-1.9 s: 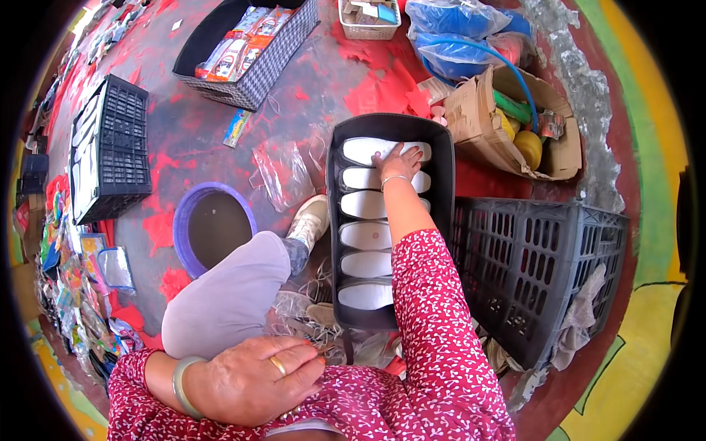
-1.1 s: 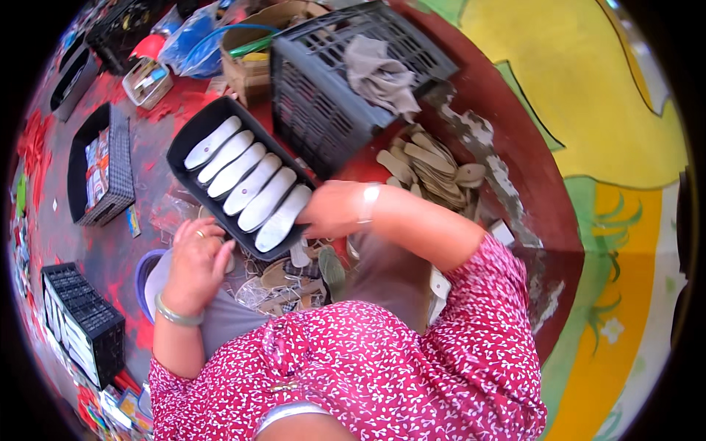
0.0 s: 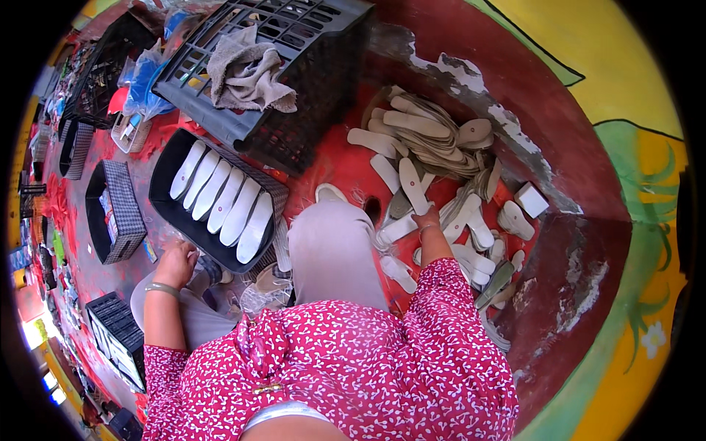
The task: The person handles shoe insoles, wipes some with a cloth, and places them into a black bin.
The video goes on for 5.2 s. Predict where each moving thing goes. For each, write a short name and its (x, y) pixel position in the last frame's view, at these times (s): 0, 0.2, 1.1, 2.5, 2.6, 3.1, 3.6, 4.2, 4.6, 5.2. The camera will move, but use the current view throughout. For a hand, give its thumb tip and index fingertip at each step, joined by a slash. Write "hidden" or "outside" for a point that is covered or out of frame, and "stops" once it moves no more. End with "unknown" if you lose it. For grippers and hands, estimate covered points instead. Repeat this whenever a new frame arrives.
white insole with round sticker: (413, 185) (414, 188) (414, 182) (140, 152) (151, 159) (190, 258) (209, 250) (195, 237) (188, 236) (203, 258)
white insoles with gray-green backing: hidden hidden hidden (126, 223) (131, 215) (185, 214) (193, 241) (184, 213) (175, 211) (138, 204)
left hand: (195, 254)/(192, 252) (193, 257)/(190, 255) (195, 261)/(192, 257) (117, 228)/(125, 206) (122, 222)/(132, 202) (180, 226)/(195, 227) (192, 238)/(212, 234) (188, 232)/(202, 226) (183, 228)/(196, 220) (130, 212)/(133, 186)
right hand: (410, 216)/(431, 204) (410, 219)/(431, 209) (400, 199)/(412, 205) (180, 185)/(170, 175) (191, 170)/(175, 171) (198, 205)/(182, 210) (199, 191)/(188, 181) (192, 179)/(187, 155) (186, 190)/(179, 180) (188, 194)/(183, 183)

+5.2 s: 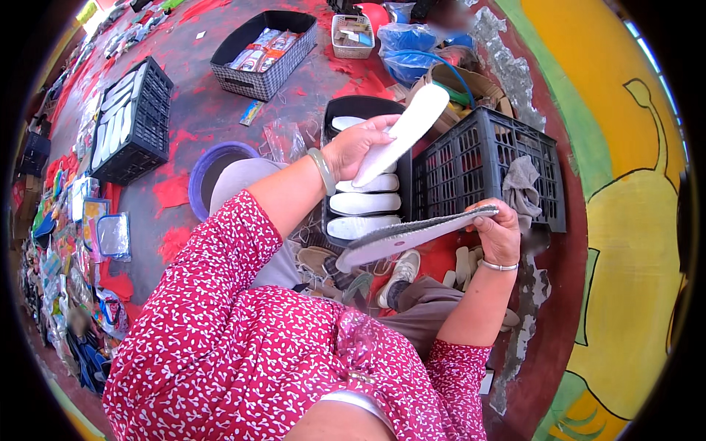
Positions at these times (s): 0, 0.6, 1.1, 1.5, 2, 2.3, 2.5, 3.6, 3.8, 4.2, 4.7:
white insole with round sticker: (410, 238) (416, 208) (423, 200) (440, 142) (415, 128) (452, 113) (403, 137) (414, 144) (460, 153) (460, 152) (398, 139)
white insoles with gray-green backing: (402, 135) (421, 188) (427, 179) (411, 135) (383, 128) (386, 149) (382, 138) (394, 153) (387, 152) (387, 150) (386, 158)
left hand: (398, 131)/(409, 119) (417, 206)/(438, 231) (410, 158)/(437, 199) (374, 107)/(415, 110) (361, 86)/(396, 92) (359, 94)/(400, 123) (343, 84)/(401, 94) (380, 116)/(416, 125) (357, 98)/(410, 114) (353, 99)/(413, 116) (373, 114)/(413, 118)
right hand: (476, 218)/(477, 207) (479, 188)/(475, 166) (486, 189)/(483, 177) (474, 184)/(471, 179) (453, 178)/(453, 170) (478, 176)/(486, 163) (420, 185)/(418, 174) (428, 176)/(429, 156) (478, 173)/(449, 155) (481, 174)/(447, 156) (394, 181)/(413, 152)

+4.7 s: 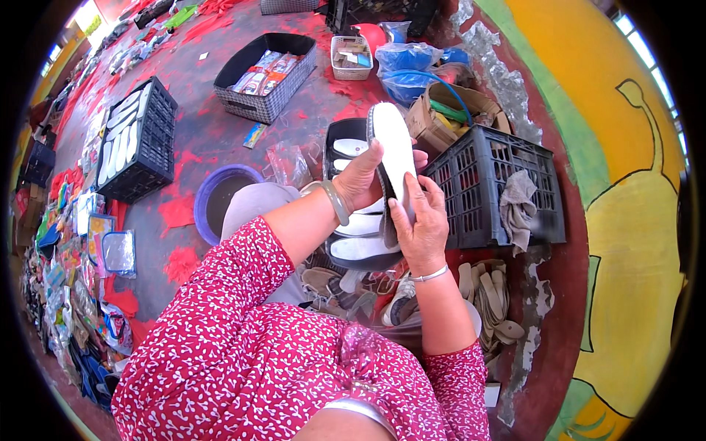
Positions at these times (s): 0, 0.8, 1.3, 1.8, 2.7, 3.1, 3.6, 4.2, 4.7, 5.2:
white insole with round sticker: (397, 163) (371, 145) (391, 159) (383, 153) (356, 164) (376, 161) (373, 159) (382, 163) (389, 161) (423, 163)
white insoles with gray-green backing: (386, 182) (366, 151) (387, 162) (380, 158) (356, 167) (372, 165) (370, 163) (380, 167) (385, 165) (420, 166)
left hand: (372, 141)/(412, 141) (357, 109)/(378, 111) (372, 122)/(374, 100) (381, 139)/(390, 105) (353, 142)/(358, 133) (363, 128)/(375, 113) (359, 105)/(372, 102) (402, 149)/(397, 137) (408, 149)/(402, 127) (368, 103)/(367, 89)
right hand: (394, 204)/(412, 175) (409, 193)/(398, 191) (426, 203)/(420, 194) (414, 206)/(407, 193) (386, 225)/(377, 197) (402, 211)/(393, 197) (399, 211)/(395, 197) (374, 217)/(407, 179) (390, 213)/(416, 177) (428, 204)/(445, 177)

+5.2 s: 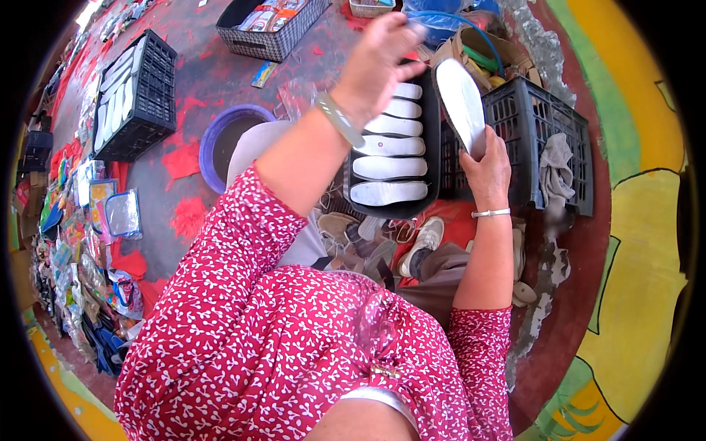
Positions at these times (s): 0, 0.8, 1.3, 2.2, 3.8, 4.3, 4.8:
white insole with round sticker: (462, 107) (391, 144) (382, 149) (383, 151) (394, 146) stops
white insoles with gray-green backing: (459, 110) (391, 147) (382, 152) (382, 154) hidden hidden hidden
thick stack of white insoles: hidden hidden hidden hidden (427, 278) (437, 292) (476, 325)
thin stack of white insoles with sticker: hidden hidden hidden hidden (422, 274) (432, 286) (471, 318)
left hand: (417, 30)/(410, 17) (337, 18)/(362, 19) (349, 25)/(376, 31) (362, 36)/(384, 41) (407, 79)/(407, 87) (427, 95)/(427, 102) (441, 105)/(441, 111)
right hand: (465, 152)/(486, 126) (404, 142)/(403, 138) (397, 149)/(396, 140) (376, 155)/(398, 145) (424, 274)/(418, 286) (431, 292)/(425, 289) (466, 335)/(463, 318)

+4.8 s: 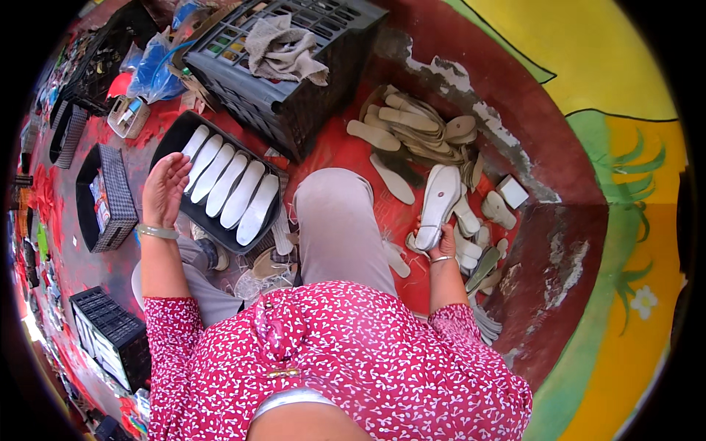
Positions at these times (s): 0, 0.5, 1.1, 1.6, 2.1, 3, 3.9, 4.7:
thick stack of white insoles: (441, 205) (222, 50) (125, 104) (131, 103) (141, 99) (158, 92) (160, 48) (213, 61)
thin stack of white insoles with sticker: (430, 205) (208, 83) (119, 146) (131, 133) (139, 137) (136, 138) (164, 139) (135, 144)
white tie band: (429, 227) (257, 166) (171, 174) (176, 172) (184, 166) (183, 162) (196, 176) (178, 151)
left hand: (166, 159)/(177, 156) (146, 162)/(177, 119) (127, 153)/(139, 122) (141, 142)/(149, 111) (151, 142)/(156, 110) (146, 141)/(152, 122) (170, 141)/(179, 125) (131, 137)/(143, 129)
right hand: (442, 222)/(426, 212) (242, 144)/(236, 96) (165, 155)/(161, 134) (163, 158)/(159, 130) (168, 150)/(164, 129) (171, 143)/(172, 122) (160, 114)/(165, 90) (190, 145)/(179, 140)

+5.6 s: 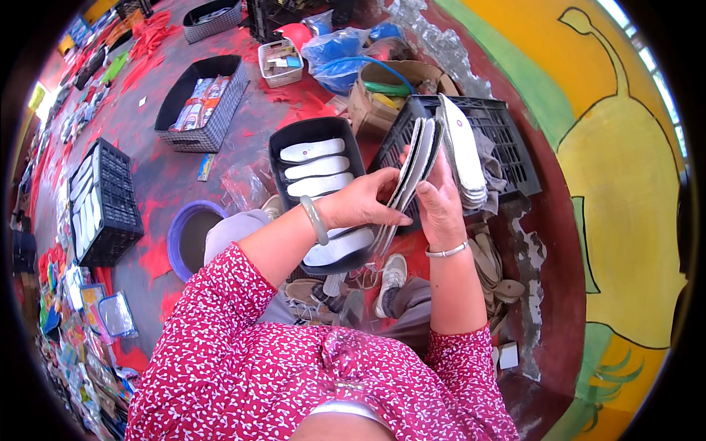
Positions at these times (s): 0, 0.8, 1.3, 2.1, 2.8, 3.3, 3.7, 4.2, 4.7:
thin stack of white insoles with sticker: (408, 180) (408, 194) (403, 193) (418, 158) (404, 154) (369, 126) (349, 150) (379, 203) (378, 204)
gray cloth: (491, 171) (491, 171) (491, 171) (491, 171) (491, 171) (491, 171) (491, 171) (504, 169) (412, 162)
left hand: (407, 223)/(416, 181) (406, 236)/(413, 196) (405, 226)/(397, 181) (358, 135)/(367, 133) (355, 143)/(360, 122) (297, 108)/(317, 102) (345, 123)/(350, 109) (393, 189)/(405, 161) (396, 188)/(406, 151)
right hand: (419, 183)/(430, 139) (434, 171)/(420, 149) (417, 173)/(413, 157) (494, 163)/(470, 145) (469, 162)/(458, 152) (403, 178)/(398, 162) (431, 172)/(428, 161) (524, 179)/(523, 174) (423, 163)/(435, 141)

